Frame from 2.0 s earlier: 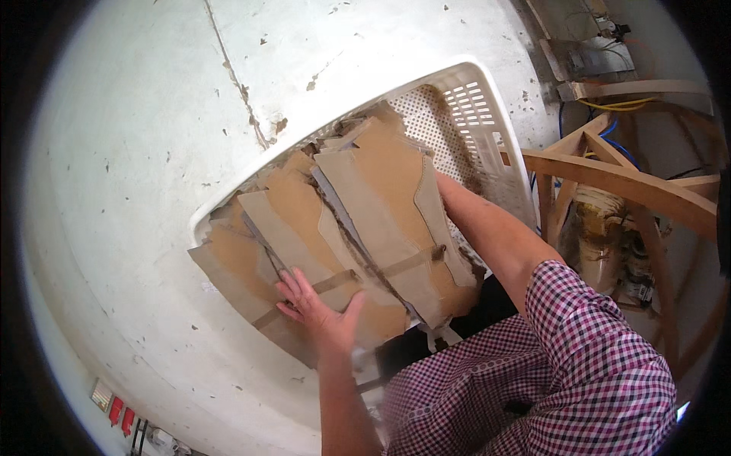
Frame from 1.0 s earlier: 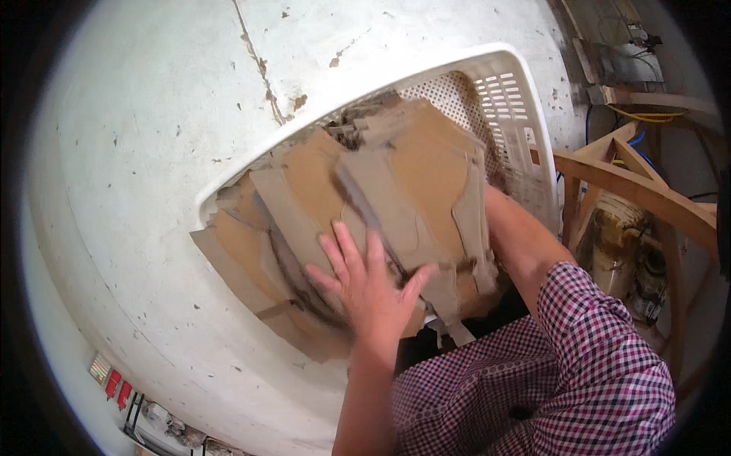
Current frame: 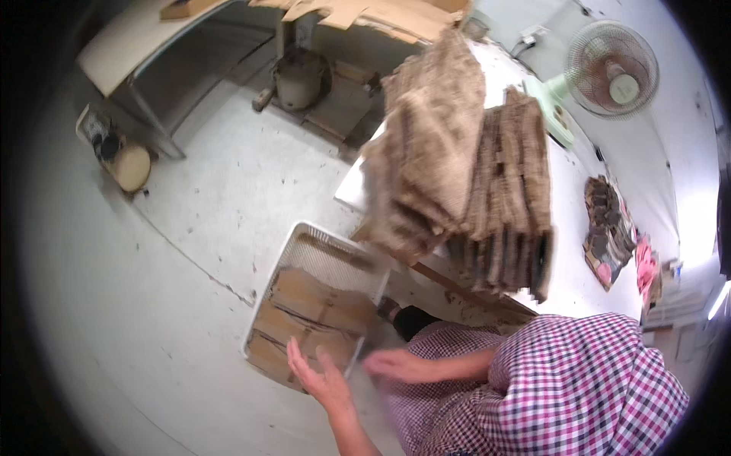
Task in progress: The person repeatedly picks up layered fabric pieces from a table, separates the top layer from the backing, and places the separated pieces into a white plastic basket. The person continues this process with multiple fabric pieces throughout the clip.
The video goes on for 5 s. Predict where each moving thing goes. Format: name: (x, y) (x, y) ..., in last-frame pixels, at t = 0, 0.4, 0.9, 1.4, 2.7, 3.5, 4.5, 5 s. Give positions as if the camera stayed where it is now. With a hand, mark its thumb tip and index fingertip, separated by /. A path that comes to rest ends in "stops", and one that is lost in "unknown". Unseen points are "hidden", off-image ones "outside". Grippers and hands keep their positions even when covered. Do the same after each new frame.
stack of brown fur-lined panels: (508, 194) (508, 194) (494, 195) (540, 189) (491, 160) (547, 180) (547, 177) (502, 139)
stack of brown fur-lined panels: (423, 148) (423, 148) (423, 148) (423, 148) (430, 123) (502, 168) (504, 185) (439, 238)
left hand: (320, 351)/(295, 339) (514, 233)/(483, 206) (458, 179)/(434, 201) (519, 166)/(499, 176) (396, 120)/(389, 146) (514, 177)/(485, 176) (488, 180)/(470, 187) (504, 317)/(419, 310)
right hand: (373, 365)/(368, 366) (548, 259)/(526, 259) (523, 200)/(497, 203) (558, 214)/(521, 216) (534, 154)/(501, 158) (550, 184)/(536, 180) (555, 169)/(545, 171) (539, 122)/(499, 122)

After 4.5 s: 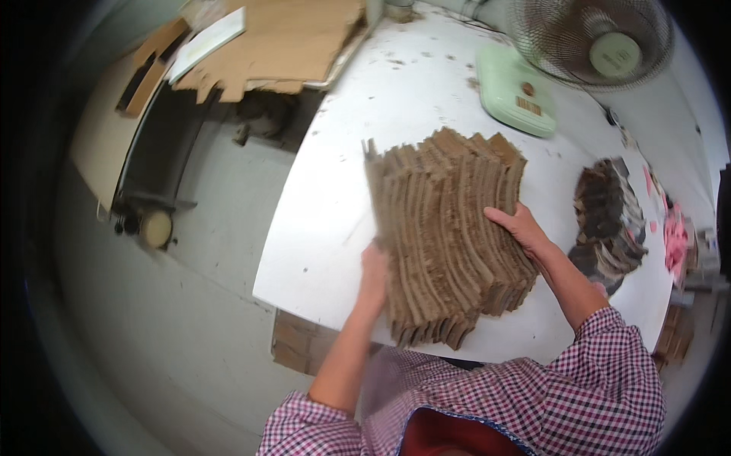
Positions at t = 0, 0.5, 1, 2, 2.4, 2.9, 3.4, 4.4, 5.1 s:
stack of brown fur-lined panels: (480, 222) (310, 282) (281, 353) (323, 285) (329, 280) (324, 285) stops
stack of brown fur-lined panels: (413, 245) (267, 360) (269, 384) (322, 279) (328, 275) (322, 281) (323, 284) hidden hidden
stack of dark panels with pink patches: (605, 260) (605, 260) (605, 260) (605, 260) (605, 260) (605, 260) (605, 260) (605, 260) (606, 283)
left hand: (389, 248)/(387, 242) (317, 406)/(294, 378) (314, 414)/(301, 406) (333, 302)/(321, 305) (348, 295)/(341, 298) (348, 298)/(338, 300) (366, 365)/(355, 361) (404, 372)/(389, 355) (585, 227)/(567, 209)
right hand: (492, 211)/(495, 197) (337, 267)/(332, 238) (267, 327)/(274, 330) (327, 261)/(337, 265) (321, 257)/(334, 259) (326, 277)/(333, 263) (328, 281)/(334, 263) (562, 311)/(564, 299) (629, 257)/(619, 251)

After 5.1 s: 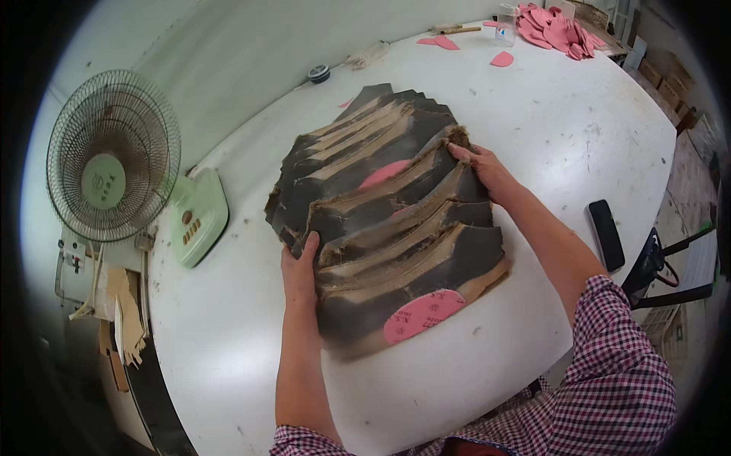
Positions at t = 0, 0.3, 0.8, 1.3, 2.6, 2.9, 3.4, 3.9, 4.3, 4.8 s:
stack of dark panels with pink patches: (405, 256) (433, 326) (452, 362) stops
fur-lined tan leather boot panel: (413, 294) (442, 357) (438, 378) (447, 392) (437, 451) (440, 444) (456, 427) (462, 440) outside outside
left hand: (313, 236)/(302, 236) (331, 307)/(314, 297) (374, 378)/(345, 366) (460, 400)/(463, 397) (403, 447)/(430, 401) (449, 443)/(448, 411) (436, 453)/(444, 416) outside/(448, 422) outside/(451, 425) outside/(460, 430)
right hand: (454, 146)/(449, 153) (493, 190)/(482, 190) (466, 373)/(458, 361) (450, 367)/(457, 361) (489, 440)/(488, 408) (488, 419)/(480, 401) (492, 376)/(483, 371) (502, 386)/(504, 372) (499, 448)/(503, 442) (504, 449)/(505, 440)

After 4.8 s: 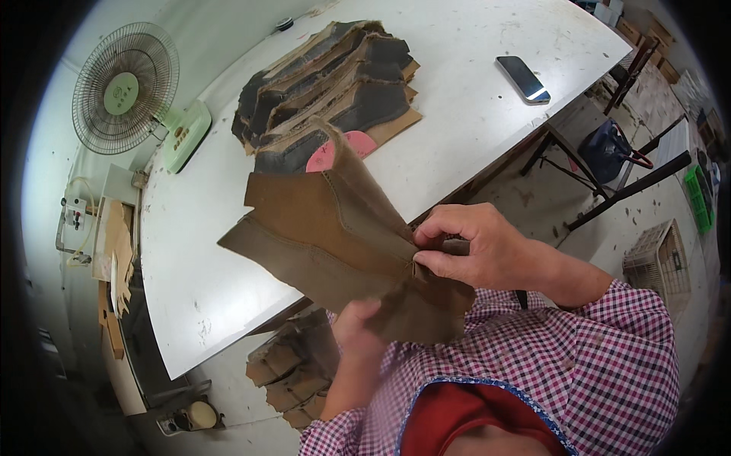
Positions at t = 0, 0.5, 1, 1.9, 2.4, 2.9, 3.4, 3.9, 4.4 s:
fur-lined tan leather boot panel: (352, 251) (366, 233) (381, 237) (374, 245) (363, 264) (374, 263) (392, 270) (374, 269) (366, 286)
left hand: (370, 305)/(376, 251) (355, 278)/(366, 245) (404, 289)/(390, 251) (402, 284)/(381, 242) (304, 284)/(323, 239) (318, 279)/(336, 240) (331, 295)/(350, 256) (312, 289)/(325, 247) (312, 308)/(329, 261)
right hand: (426, 258)/(424, 244) (429, 233)/(428, 228) (431, 224)/(430, 221) (440, 239)/(439, 232) (437, 258)/(438, 254) (422, 213)/(404, 190) (402, 208)/(395, 209) (429, 244)/(428, 215) (419, 286)/(420, 268)

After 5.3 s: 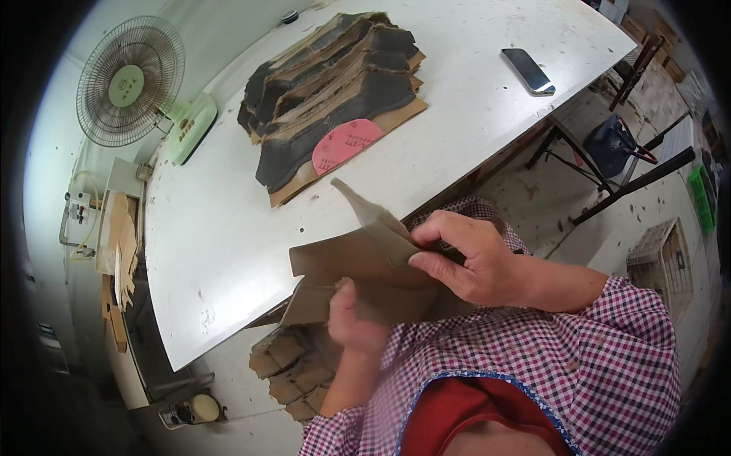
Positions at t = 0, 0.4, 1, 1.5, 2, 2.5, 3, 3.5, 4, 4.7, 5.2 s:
fur-lined tan leather boot panel: (371, 264) (379, 272) (383, 244) (382, 227) (363, 232) (351, 238) (337, 243) (329, 230) (320, 227) (323, 223) (323, 216)
left hand: (343, 285)/(360, 245) (356, 288)/(379, 251) (388, 299)/(382, 254) (426, 293)/(423, 264) (383, 319)/(378, 257) (376, 306)/(367, 251) (372, 305)/(359, 251) (375, 309)/(364, 257) (383, 275)/(359, 247) (398, 285)/(366, 253) (412, 286)/(394, 260)
right hand: (418, 260)/(422, 247) (414, 262)/(423, 247) (427, 200)/(436, 217) (428, 159)/(403, 184) (438, 167)/(425, 168) (407, 182)/(406, 182) (426, 259)/(425, 235) (435, 272)/(440, 255) (430, 257)/(432, 236) (426, 261)/(429, 247) (423, 263)/(427, 249)

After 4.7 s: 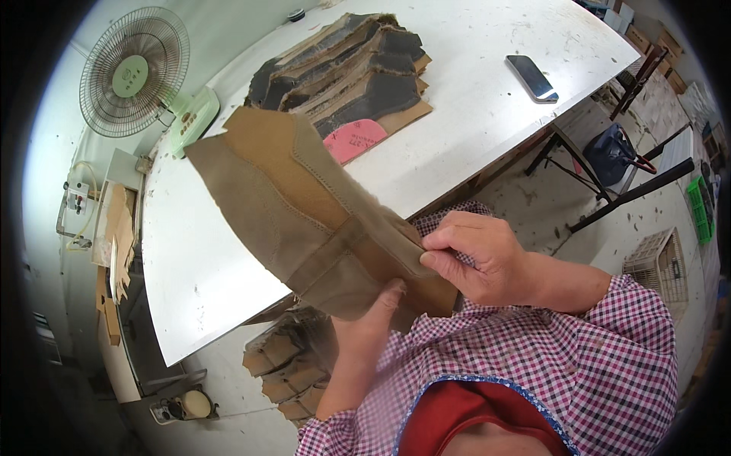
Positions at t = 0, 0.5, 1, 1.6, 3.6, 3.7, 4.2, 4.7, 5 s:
fur-lined tan leather boot panel: (326, 222) (327, 215) (327, 208) (370, 197) (368, 194) (377, 196) (380, 207) stops
left hand: (398, 286)/(367, 253) (413, 288)/(396, 261) (425, 289)/(410, 261) (449, 287)/(438, 268) (363, 244)/(349, 210) (368, 240)/(353, 205) (357, 270)/(355, 260) (363, 267)/(359, 248) (363, 273)/(366, 259)
right hand: (429, 263)/(432, 250) (426, 265)/(431, 252) (431, 268)/(433, 257) (434, 210)/(427, 200) (376, 246)/(372, 220) (352, 228)/(333, 194) (365, 235)/(335, 205) (378, 228)/(343, 216) (370, 234)/(339, 218)

